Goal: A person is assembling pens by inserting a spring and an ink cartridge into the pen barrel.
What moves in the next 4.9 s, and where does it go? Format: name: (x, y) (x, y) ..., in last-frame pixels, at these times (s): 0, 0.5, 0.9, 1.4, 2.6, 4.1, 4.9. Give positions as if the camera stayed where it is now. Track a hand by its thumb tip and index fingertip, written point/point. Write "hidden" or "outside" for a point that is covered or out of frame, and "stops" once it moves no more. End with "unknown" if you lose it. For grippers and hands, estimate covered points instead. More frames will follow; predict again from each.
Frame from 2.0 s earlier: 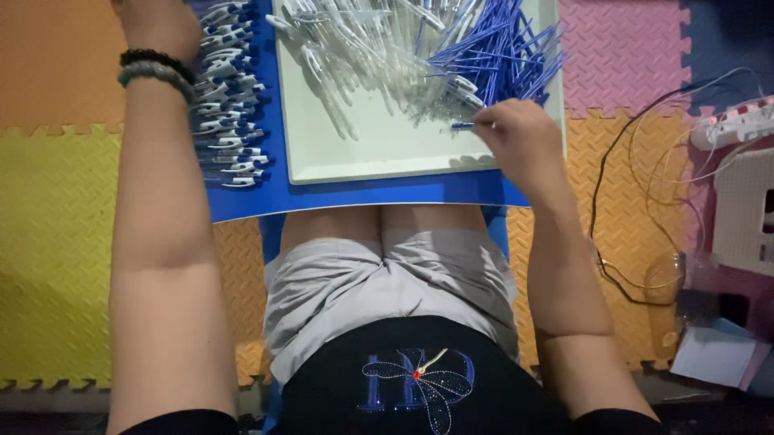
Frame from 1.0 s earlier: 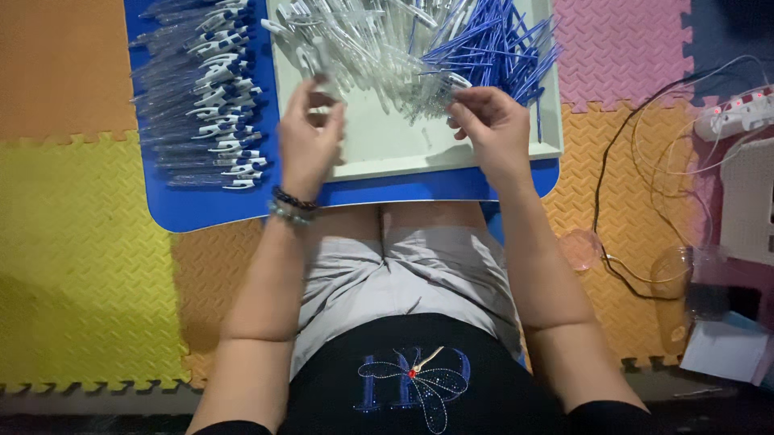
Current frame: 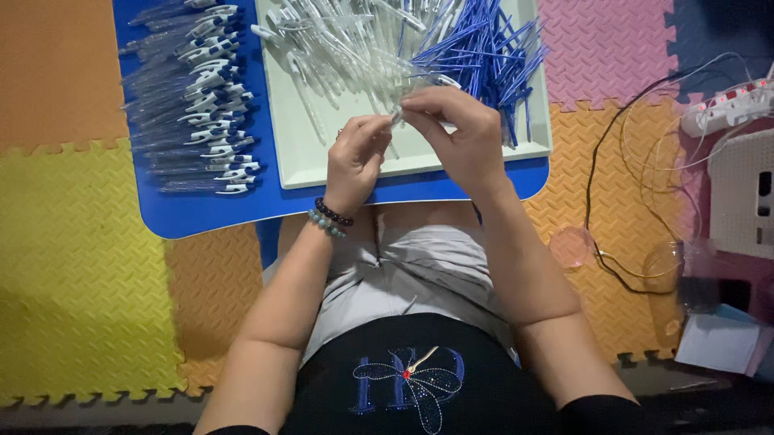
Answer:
clear pen barrel with white clip: (392, 120) (380, 105) (377, 98) (376, 100) (405, 124) (365, 94) (382, 110)
blue ink cartridge: hidden hidden hidden (533, 60) (458, 79) (365, 96) hidden
blue pen clicker: hidden (458, 122) (458, 122) (458, 122) (458, 122) (448, 120) (401, 121)
left hand: (384, 134)/(392, 116) (380, 132)/(382, 112) (380, 131)/(379, 110) (381, 130)/(379, 110) (387, 145)/(399, 127) (355, 123)/(362, 97) (379, 128)/(384, 114)
right hand: (407, 104)/(406, 101) (513, 91)/(515, 90) (549, 94)/(548, 95) (530, 63)/(541, 61) (465, 77)/(497, 46) (451, 127)/(456, 123) (411, 112)/(417, 96)

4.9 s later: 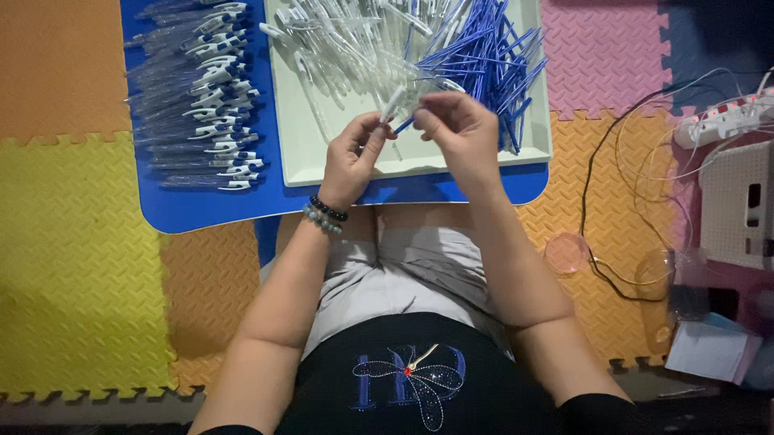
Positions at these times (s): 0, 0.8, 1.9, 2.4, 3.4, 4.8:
clear pen barrel with white clip: (388, 111) (402, 120) (398, 120) (398, 118) (400, 120) hidden
blue pen clicker: (406, 122) (431, 94) (418, 98) (422, 97) (419, 106) hidden
left hand: (384, 129)/(390, 115) (387, 136)/(398, 127) (384, 135)/(396, 124) (384, 136)/(395, 124) (386, 136)/(394, 123) (331, 101)/(332, 76)
right hand: (417, 114)/(423, 98) (439, 84)/(447, 74) (424, 77)/(427, 72) (429, 78)/(432, 73) (422, 93)/(425, 95) (455, 109)/(451, 103)

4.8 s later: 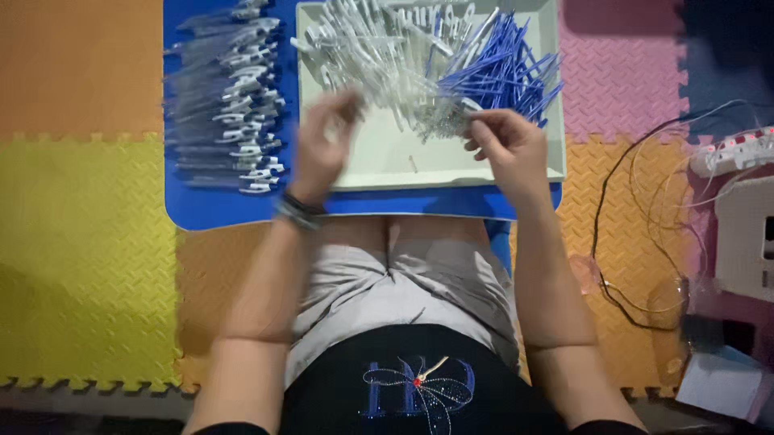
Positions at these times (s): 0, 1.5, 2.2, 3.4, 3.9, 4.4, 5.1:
clear pen barrel with white clip: hidden (320, 102) (417, 136) (399, 111) (401, 112) (409, 117) (417, 129)
blue ink cartridge: hidden hidden hidden (550, 104) (545, 105) (494, 81) (463, 72)
small metal spring: (412, 163) (417, 156) (440, 115) hidden hidden hidden hidden
left hand: (353, 110)/(357, 87) (335, 129)/(318, 105) (412, 151)/(419, 133) (404, 141)/(406, 118) (406, 143)/(407, 121) (407, 147)/(408, 124) (410, 154)/(417, 132)
right hand: (472, 124)/(469, 118) (420, 157)/(421, 155) (439, 115)/(449, 108) (539, 101)/(549, 102) (530, 106)/(548, 85) (487, 84)/(493, 71) (457, 83)/(474, 58)

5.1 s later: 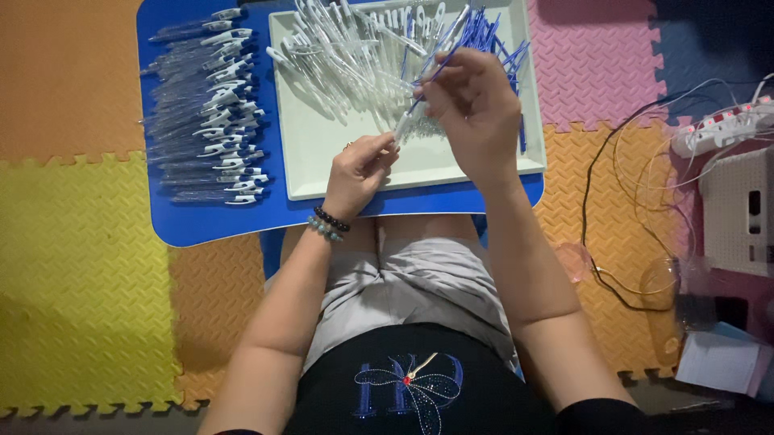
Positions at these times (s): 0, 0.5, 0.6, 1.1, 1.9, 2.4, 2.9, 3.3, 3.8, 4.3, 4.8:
clear pen barrel with white clip: (398, 132) (400, 132) (400, 133) (397, 133) (356, 112) (356, 112) (380, 125) (396, 134) (400, 135) (404, 129) (404, 130)
blue ink cartridge: (433, 75) (416, 105) (408, 120) (399, 131) (356, 112) (356, 112) (380, 125) hidden hidden hidden hidden
blue pen clicker: hidden hidden hidden hidden hidden hidden (499, 133) (444, 104) (422, 107) (432, 101) (432, 102)
left hand: (393, 157)/(397, 135) (397, 157)/(400, 134) (397, 156)/(399, 134) (397, 155)/(400, 132) (371, 136)/(368, 119) (369, 137)/(366, 119) (386, 148)/(384, 126) (391, 157)/(394, 137) (393, 158)/(397, 139) (390, 153)/(394, 138) (388, 152)/(393, 137)
right hand: (429, 86)/(442, 61) (417, 110)/(417, 82) (413, 111)/(408, 94) (411, 121)/(403, 108) (460, 120)/(459, 114) (524, 123)/(530, 121) (491, 148)/(492, 120) (440, 115)/(444, 75) (422, 107)/(428, 83) (434, 100)/(435, 75) (440, 98)/(434, 79)

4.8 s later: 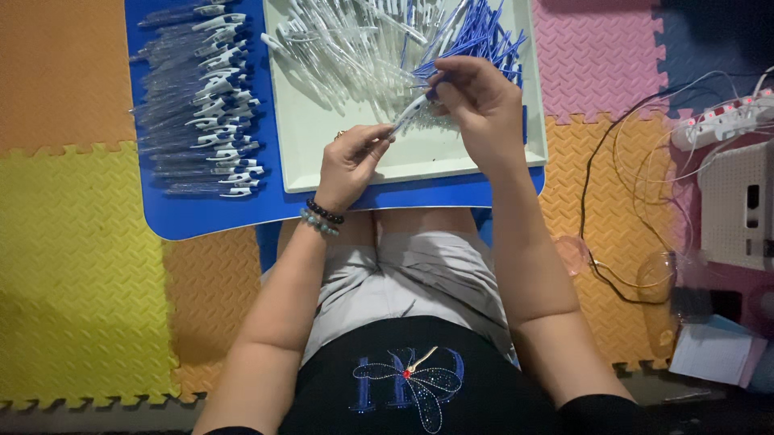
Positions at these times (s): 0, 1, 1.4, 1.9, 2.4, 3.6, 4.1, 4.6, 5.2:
right hand: (442, 87)/(435, 67) (438, 84)/(436, 70) (441, 86)/(438, 70) (434, 93)/(433, 77) (439, 90)/(440, 87) (439, 102)/(439, 110) (441, 104)/(438, 110) (443, 107)/(444, 112) (444, 111)/(446, 116)

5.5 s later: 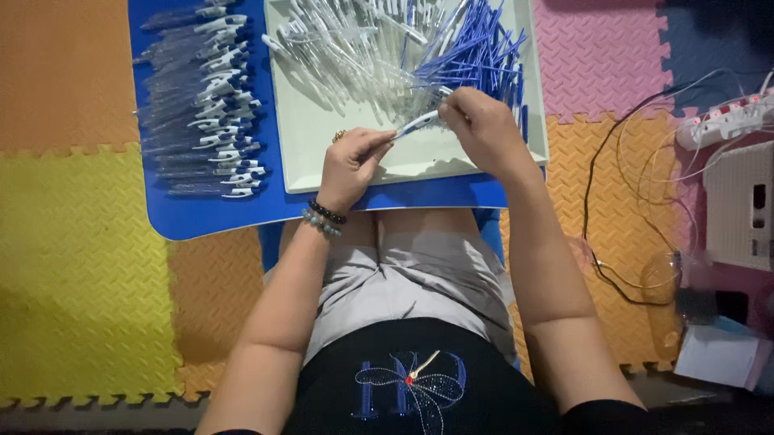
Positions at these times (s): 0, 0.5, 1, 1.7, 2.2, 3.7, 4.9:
clear pen barrel with white clip: hidden hidden hidden hidden hidden (346, 96) (367, 108)
small metal spring: hidden hidden hidden hidden hidden (427, 125) (391, 124)
left hand: (391, 145)/(398, 134) (390, 146)/(399, 136) (391, 146)/(400, 133) (166, 40)/(180, 23) unknown
right hand: (445, 111)/(447, 119) (447, 114)/(449, 119) (447, 119)/(447, 119) (463, 131)/(457, 120) (529, 114)/(527, 112) (430, 122)/(433, 122) (393, 123)/(398, 115)

